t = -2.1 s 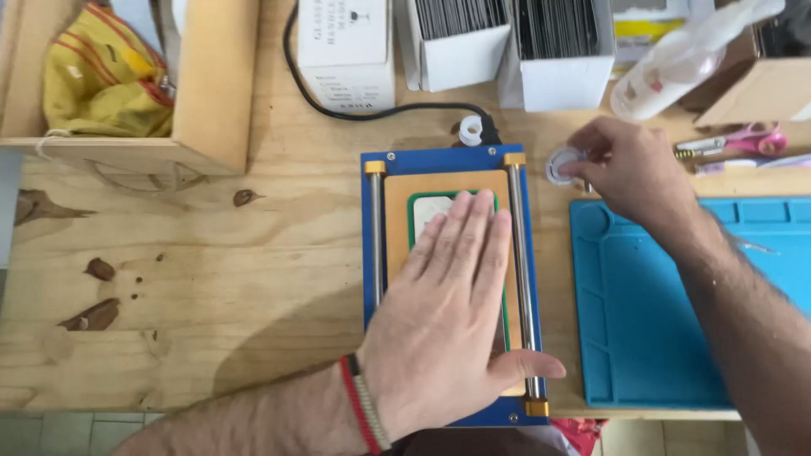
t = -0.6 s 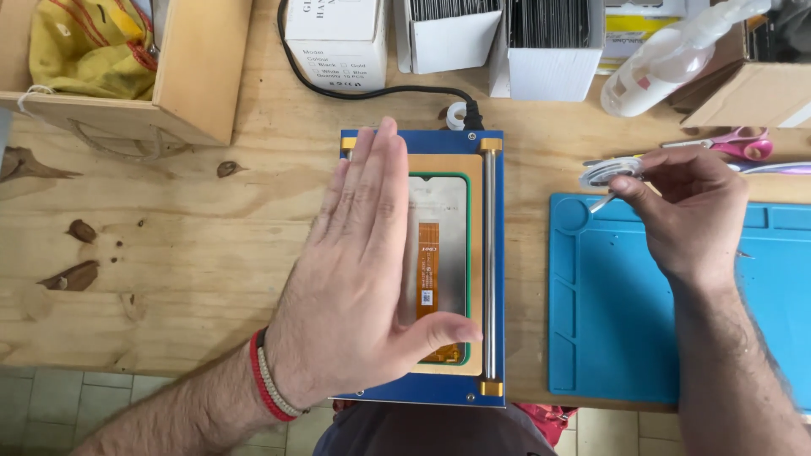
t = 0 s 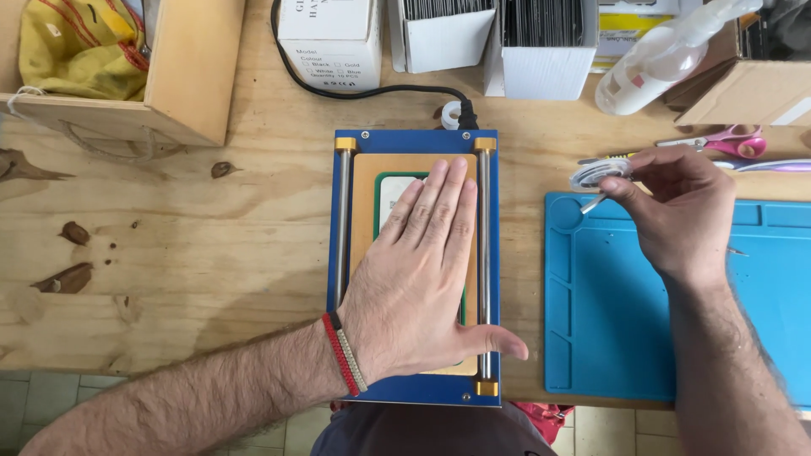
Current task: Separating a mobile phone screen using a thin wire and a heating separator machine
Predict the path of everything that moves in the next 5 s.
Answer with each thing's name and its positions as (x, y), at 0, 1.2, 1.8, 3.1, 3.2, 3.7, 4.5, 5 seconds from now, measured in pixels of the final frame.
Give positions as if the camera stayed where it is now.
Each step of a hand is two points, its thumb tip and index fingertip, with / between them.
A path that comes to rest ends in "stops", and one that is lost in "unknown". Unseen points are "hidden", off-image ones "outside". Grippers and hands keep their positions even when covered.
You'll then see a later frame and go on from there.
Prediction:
clear plastic wire spool: (601, 171) (542, 215) (517, 241) hidden hidden hidden hidden hidden
small metal wire handle rod: (593, 203) (601, 216) (610, 249) (578, 259) (535, 249) (573, 244) (617, 237) (598, 252)
left hand: (528, 356)/(471, 181) (554, 219)/(524, 216) (518, 239)/(538, 222) (504, 216)/(512, 221) (502, 217)/(511, 222) (604, 225)/(632, 250) (499, 251)/(513, 257) (515, 258)/(526, 254)
right hand: (602, 184)/(630, 166) (571, 243)/(602, 206) (571, 272)/(594, 242) (654, 196)/(650, 208) (636, 205)/(635, 211) (551, 286)/(531, 281) (589, 259)/(603, 232) (617, 238)/(599, 238)

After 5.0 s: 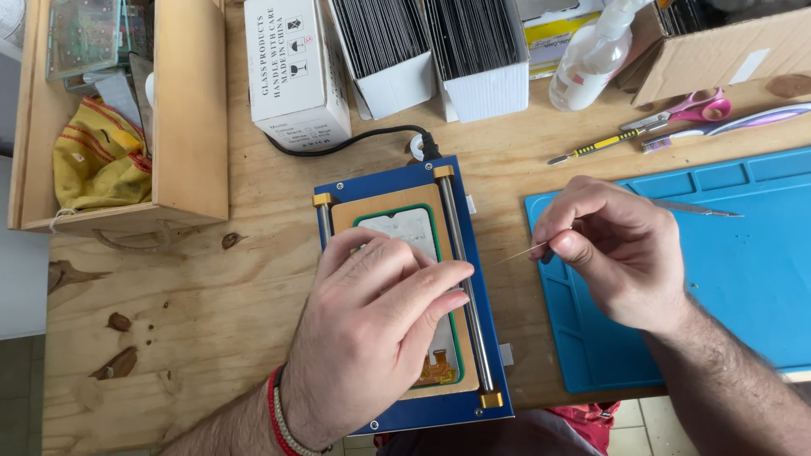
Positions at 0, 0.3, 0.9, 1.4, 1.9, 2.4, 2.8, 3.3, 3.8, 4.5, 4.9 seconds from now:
clear plastic wire spool: hidden (433, 284) (488, 266) (501, 268) (584, 176) (564, 178) (535, 196) (482, 253) (480, 261) (494, 268) (518, 275)
small metal wire handle rod: (546, 255) hidden hidden hidden (664, 205) (651, 203) (622, 214) (571, 248) (579, 239) (604, 249) hidden
left hand: (459, 278)/(464, 274) (459, 270)/(453, 261) (493, 261)/(491, 254) (499, 282)/(489, 258) (511, 356)/(424, 213) (512, 348)/(425, 212) (503, 337)/(434, 208) (477, 247)/(482, 251) (472, 250)/(477, 254) (479, 249)/(489, 262) (518, 279)/(507, 268)
right hand: (556, 239)/(548, 240) (551, 235)/(538, 232) (537, 289)/(537, 232) (524, 281)/(521, 243) (597, 198)/(606, 177) (578, 197)/(590, 179) (550, 215)/(556, 199) (509, 274)/(504, 240) (530, 267)/(554, 243) (534, 288)/(535, 239) (531, 298)/(530, 241)

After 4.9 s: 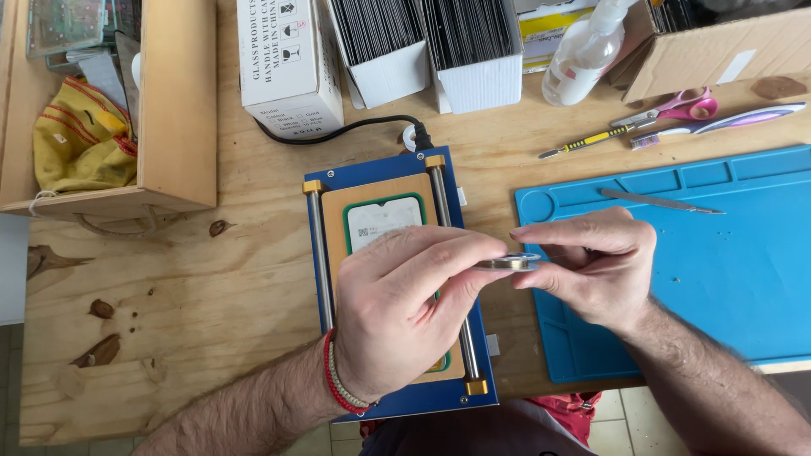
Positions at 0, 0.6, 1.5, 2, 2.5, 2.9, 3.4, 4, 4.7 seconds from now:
clear plastic wire spool: (508, 262) (503, 256) (499, 253) (502, 251) (475, 236) (461, 228) (467, 236) (487, 257) (500, 245)
small metal wire handle rod: hidden hidden (610, 254) (622, 257) (626, 253) (629, 250) (632, 246) (597, 256) hidden
left hand: (508, 263)/(498, 252) (495, 257)/(494, 244) (485, 247)/(496, 247) (480, 236)/(500, 241) (466, 221)/(492, 233) (460, 213)/(479, 231) (455, 207)/(477, 233) (483, 238)/(474, 244) (468, 229)/(489, 237)
right hand: (520, 287)/(521, 231) (525, 268)/(526, 240) (532, 262)/(541, 241) (552, 252)/(556, 244) (560, 276)/(546, 280) (574, 274)/(567, 278) (573, 249)/(572, 245) (526, 289)/(539, 230) (514, 268)/(522, 236)

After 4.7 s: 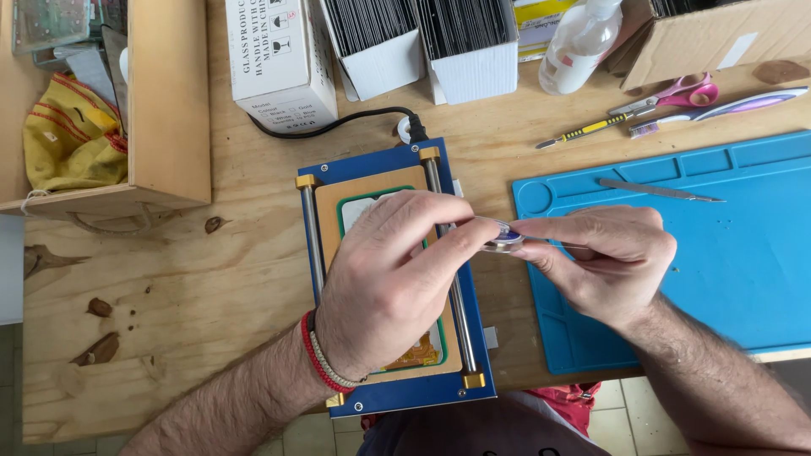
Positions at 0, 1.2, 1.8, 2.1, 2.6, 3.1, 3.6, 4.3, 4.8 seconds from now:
clear plastic wire spool: (497, 236) (505, 249) (464, 233) (468, 226) (442, 217) (432, 212) (300, 250) (195, 321) (191, 326)
small metal wire handle rod: hidden hidden (598, 233) (614, 231) (633, 216) (641, 215) (610, 191) hidden hidden
left hand: (464, 219)/(485, 227) (482, 241)/(480, 241) (462, 228)/(454, 231) (459, 216)/(455, 227) (437, 203)/(442, 209) (414, 193)/(428, 205) (313, 242)/(300, 244) (231, 324)/(236, 316) (237, 315)/(231, 320)
right hand: (512, 258)/(520, 225) (517, 265)/(521, 231) (526, 262)/(543, 227) (540, 255)/(562, 231) (560, 226)/(565, 203) (571, 227)/(575, 207) (542, 202)/(555, 187) (461, 310)/(417, 226) (471, 280)/(428, 210)

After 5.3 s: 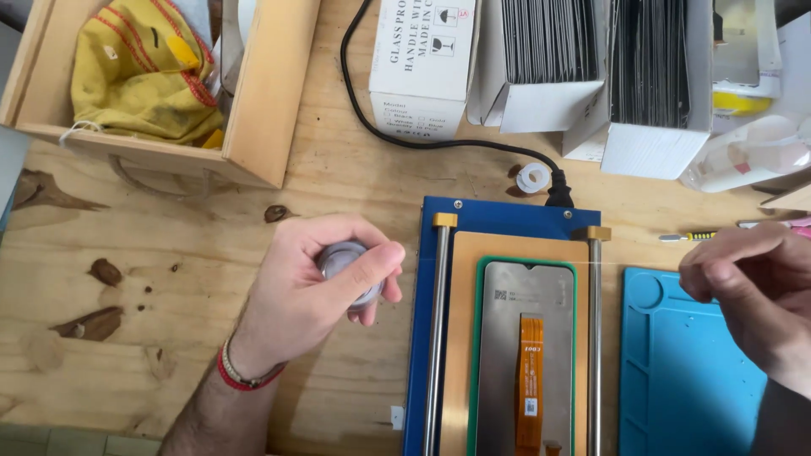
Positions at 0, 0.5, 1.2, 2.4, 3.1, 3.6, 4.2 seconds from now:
clear plastic wire spool: (348, 272) (361, 266) (370, 257) (376, 257) (374, 263) (376, 263) (340, 281)
small metal wire handle rod: hidden (727, 339) hidden hidden hidden (706, 328) (673, 328)
left hand: (400, 251)/(394, 280) (413, 260)/(401, 288) (418, 252)/(406, 273) (424, 252)/(415, 271) (422, 258)/(408, 278) (420, 258)/(411, 284) (379, 269)/(372, 293)
right hand: (721, 267)/(710, 265) (698, 302)/(696, 307) (718, 341)/(720, 371) (739, 392)/(776, 391) (711, 327)/(712, 354) (668, 301)/(676, 315) (635, 298)/(645, 316)

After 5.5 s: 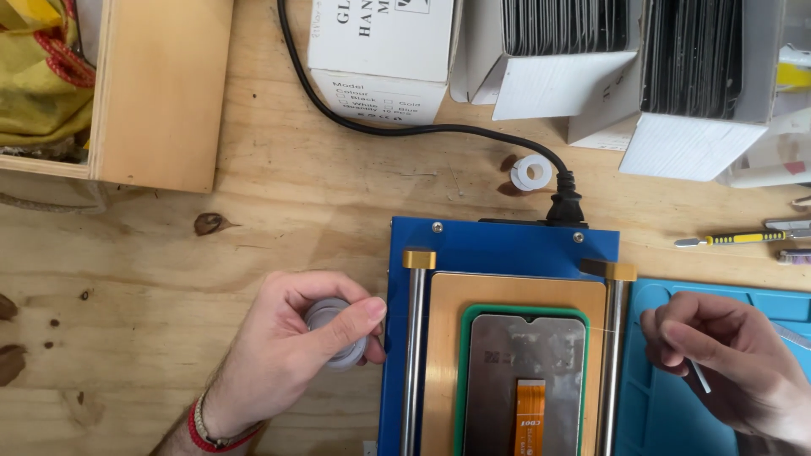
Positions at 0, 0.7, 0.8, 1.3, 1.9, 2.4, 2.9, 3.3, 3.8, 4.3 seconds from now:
clear plastic wire spool: (335, 332) (312, 353) (309, 355) (291, 363) (273, 369) (296, 370) (303, 368) (315, 362) (324, 356) (333, 355)
small metal wire handle rod: (698, 374) (691, 359) (691, 357) (690, 357) (676, 363) (644, 351) (646, 379) (657, 395) (661, 409) (665, 424)
left hand: (382, 306)/(377, 335) (357, 324)/(352, 360) (352, 325)/(347, 363) (330, 333)/(329, 367) (307, 337)/(308, 368) (300, 353)/(300, 334) (303, 333)/(327, 351) (322, 324)/(333, 339) (341, 326)/(347, 340) (351, 330)/(356, 328)
right hand: (669, 325)/(673, 357) (662, 312)/(665, 338) (659, 311)/(665, 337) (654, 311)/(660, 332) (640, 322)/(641, 333) (629, 320)/(626, 326) (620, 335)/(621, 349) (628, 348)/(635, 366) (634, 365)/(641, 381) (638, 374)/(643, 394)

